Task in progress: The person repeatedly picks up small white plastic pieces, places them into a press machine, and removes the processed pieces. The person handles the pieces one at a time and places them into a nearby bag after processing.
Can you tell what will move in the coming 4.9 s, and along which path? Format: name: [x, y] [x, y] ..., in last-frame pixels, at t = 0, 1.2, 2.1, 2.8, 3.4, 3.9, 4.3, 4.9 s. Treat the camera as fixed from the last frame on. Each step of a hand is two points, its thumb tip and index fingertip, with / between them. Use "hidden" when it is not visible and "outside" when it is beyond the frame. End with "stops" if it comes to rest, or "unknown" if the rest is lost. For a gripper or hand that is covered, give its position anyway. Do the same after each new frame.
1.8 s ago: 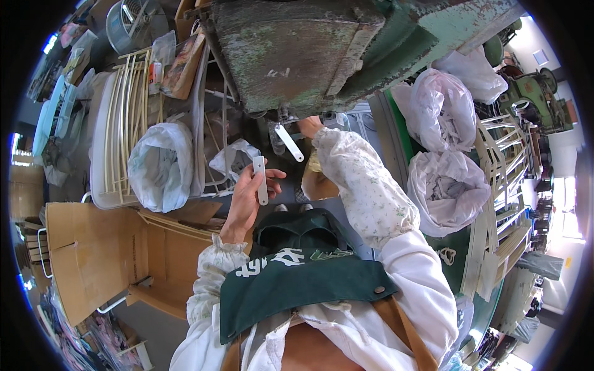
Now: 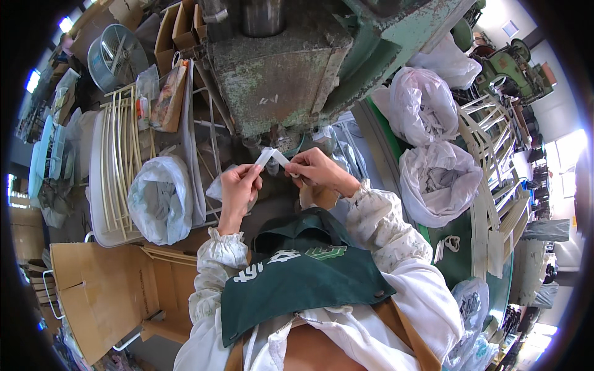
flat white strip with rounded ends: [282, 160] [344, 225] [437, 121] hidden hidden hidden hidden hidden
white bracket with holes: [262, 161] [331, 257] [440, 111] hidden hidden hidden hidden hidden
bunch of flat white strips: hidden hidden hidden hidden [439, 180] [436, 176] [362, 169] [298, 150]
left hand: [258, 165]/[263, 169] [310, 248]/[317, 244] [380, 185]/[387, 172] [416, 178]/[412, 170] [421, 164]/[420, 162] [418, 156]/[429, 168] [347, 172]/[349, 171] [278, 155]/[284, 164]
right hand: [287, 167]/[289, 177] [361, 248]/[369, 239] [450, 134]/[442, 133] [417, 191]/[415, 185] [449, 176]/[441, 177] [438, 170]/[430, 170] [351, 179]/[350, 182] [287, 157]/[289, 161]

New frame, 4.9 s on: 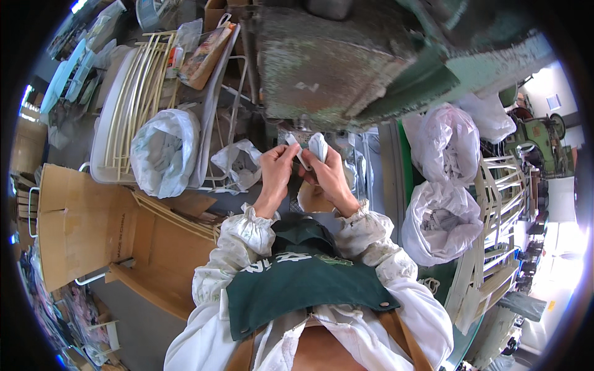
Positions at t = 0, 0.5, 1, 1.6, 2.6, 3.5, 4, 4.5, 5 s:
bunch of flat white strips: [318, 148] [341, 152] [336, 131] hidden hidden [337, 143] [326, 143] [325, 179] [315, 158]
bunch of white brackets: hidden hidden hidden hidden [252, 168] [265, 171] [263, 174] [245, 184] [261, 150]
left hand: [297, 146]/[300, 157] [155, 179]/[160, 183] [159, 165]/[146, 168] [194, 150]/[186, 156] [255, 166]/[263, 160] [276, 169]/[279, 164] [275, 173]/[279, 169] [257, 177]/[261, 176] [274, 149]/[276, 151]
right hand: [306, 152]/[305, 156] [339, 147]/[338, 159] [327, 141]/[330, 134] [327, 138]/[329, 138] [317, 129]/[319, 124] [292, 135]/[301, 135] [306, 148]/[307, 141] [310, 188]/[309, 184] [302, 164]/[308, 163]

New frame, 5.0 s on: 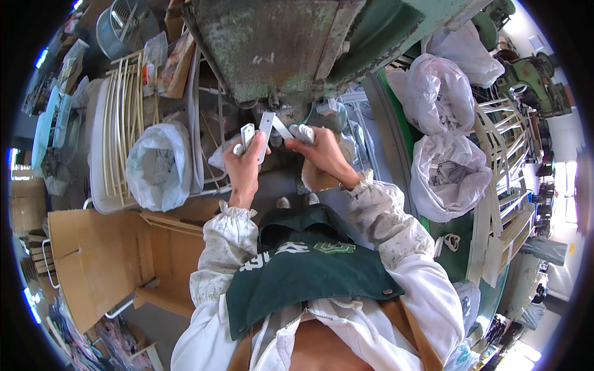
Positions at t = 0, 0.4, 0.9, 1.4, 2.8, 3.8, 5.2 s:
bunch of flat white strips: [303, 134] [305, 129] [304, 131] [348, 138] [302, 123] hidden [321, 148]
flat white strip with rounded ends: [282, 129] [286, 128] [286, 133] [330, 123] hidden hidden hidden
bunch of white brackets: [246, 141] [249, 136] [240, 138] [242, 168] [253, 148] [264, 181] [248, 188]
white bracket with holes: [265, 135] [270, 125] [263, 133] [302, 117] hidden hidden hidden
left hand: [258, 136]/[261, 138] [266, 135]/[266, 137] [259, 136]/[258, 138] [245, 158]/[256, 155] [274, 128]/[275, 130] [263, 169]/[275, 167] [259, 174]/[269, 171]
right hand: [290, 144]/[297, 141] [291, 142]/[295, 150] [291, 140]/[295, 149] [335, 143]/[331, 148] [289, 129]/[295, 124] [291, 106]/[286, 99] [312, 157]/[310, 153]

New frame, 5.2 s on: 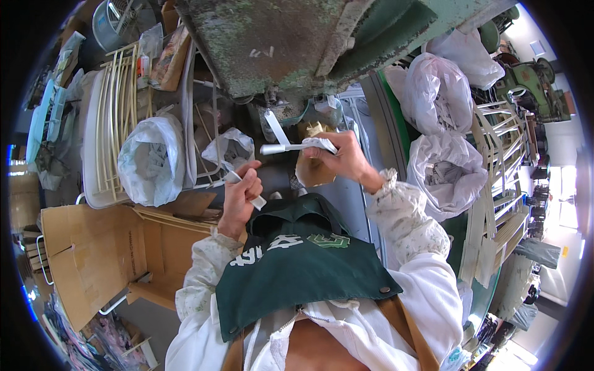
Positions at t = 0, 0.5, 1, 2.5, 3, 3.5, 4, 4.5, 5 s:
bunch of flat white strips: [317, 145] [301, 137] [293, 136] [309, 119] [444, 122] [295, 115] [297, 115] hidden hidden
bunch of white brackets: [241, 184] [247, 163] [237, 136] [223, 130] [263, 209] [256, 146] [255, 132] [259, 175] [257, 180]
flat white strip with rounded ends: [277, 129] [277, 129] [274, 136] [286, 120] [454, 115] hidden hidden hidden hidden
white bracket with holes: hidden [269, 149] [261, 124] [256, 117] [454, 101] hidden hidden hidden hidden
flat white strip with rounded ends: hidden hidden hidden hidden hidden hidden [283, 123] [274, 131] [274, 131]
left hand: [253, 170]/[264, 167] [264, 152]/[270, 152] [261, 126]/[263, 127] [249, 124]/[250, 125] [264, 197]/[275, 190] [266, 130]/[270, 130] [269, 115]/[266, 127] [256, 158]/[269, 152] [251, 168]/[262, 161]
right hand: [308, 154]/[306, 149] [286, 144]/[288, 140] [279, 141]/[283, 146] [291, 129]/[295, 137] [434, 117]/[435, 117] [283, 122]/[288, 123] [289, 115]/[286, 116] [282, 107]/[280, 97] [292, 100]/[291, 93]

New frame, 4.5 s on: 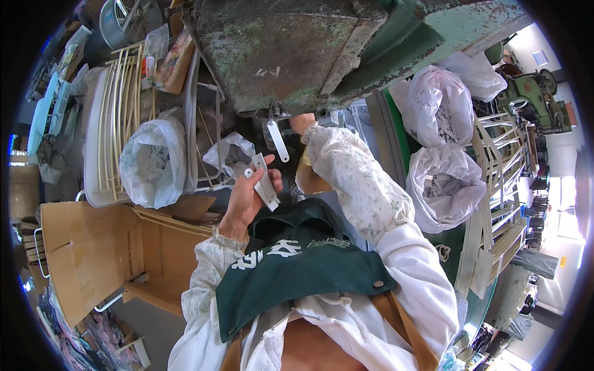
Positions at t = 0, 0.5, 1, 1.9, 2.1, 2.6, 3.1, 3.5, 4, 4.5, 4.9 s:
bunch of flat white strips: hidden hidden hidden [308, 133] [310, 136] [317, 131] [422, 122] [296, 129] [334, 122] hidden hidden
bunch of white brackets: [263, 182] [260, 187] [240, 175] [249, 142] [242, 145] [239, 136] hidden hidden hidden hidden hidden
flat white strip with rounded ends: [278, 141] [278, 141] [278, 141] [286, 137] [287, 137] [291, 131] hidden hidden hidden hidden hidden
white bracket with holes: hidden hidden [254, 161] [271, 131] [269, 131] [267, 127] hidden hidden hidden hidden hidden
white bracket with holes: hidden hidden hidden hidden hidden hidden [261, 201] [263, 163] [261, 153] [261, 191] [261, 171]
left hand: [261, 165]/[274, 159] [256, 175]/[267, 168] [251, 161]/[261, 160] [269, 133]/[274, 138] [265, 137]/[268, 144] [264, 131]/[267, 139] [265, 181]/[272, 179] [271, 140]/[276, 139] [270, 131]/[277, 133] [254, 172]/[266, 170] [259, 174]/[264, 166]
right hand: [289, 114]/[288, 104] [299, 108]/[299, 100] [284, 121]/[286, 125] [290, 144]/[294, 152] [292, 144]/[297, 154] [295, 140]/[299, 150] [410, 124]/[412, 125] [289, 128]/[296, 130] [314, 121]/[311, 120] [291, 111]/[292, 108] [300, 108]/[302, 105]

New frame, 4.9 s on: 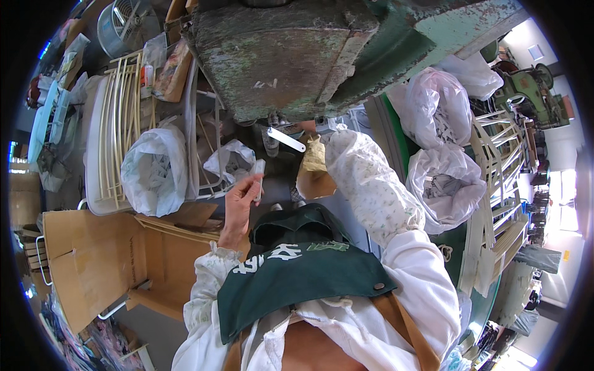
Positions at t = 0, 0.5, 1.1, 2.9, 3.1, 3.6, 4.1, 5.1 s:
bunch of flat white strips: hidden hidden [299, 138] [333, 138] [308, 139] [308, 146] hidden hidden
white bracket with holes: [257, 181] [253, 159] [264, 141] hidden hidden hidden hidden hidden
flat white strip with rounded ends: hidden hidden hidden hidden [286, 139] [280, 143] [294, 148] [294, 148]
left hand: [255, 184]/[260, 175] [253, 163]/[258, 165] [263, 146]/[263, 149] [284, 155]/[292, 157] [282, 145]/[289, 147] [274, 133]/[273, 143] [184, 163]/[184, 163] [158, 158]/[153, 158]
right hand: [292, 116]/[294, 112] [275, 133]/[281, 134] [282, 147]/[288, 152] [342, 139]/[338, 135] [295, 144]/[296, 144] [299, 138]/[295, 138] [288, 123]/[288, 111] [303, 125]/[306, 113]

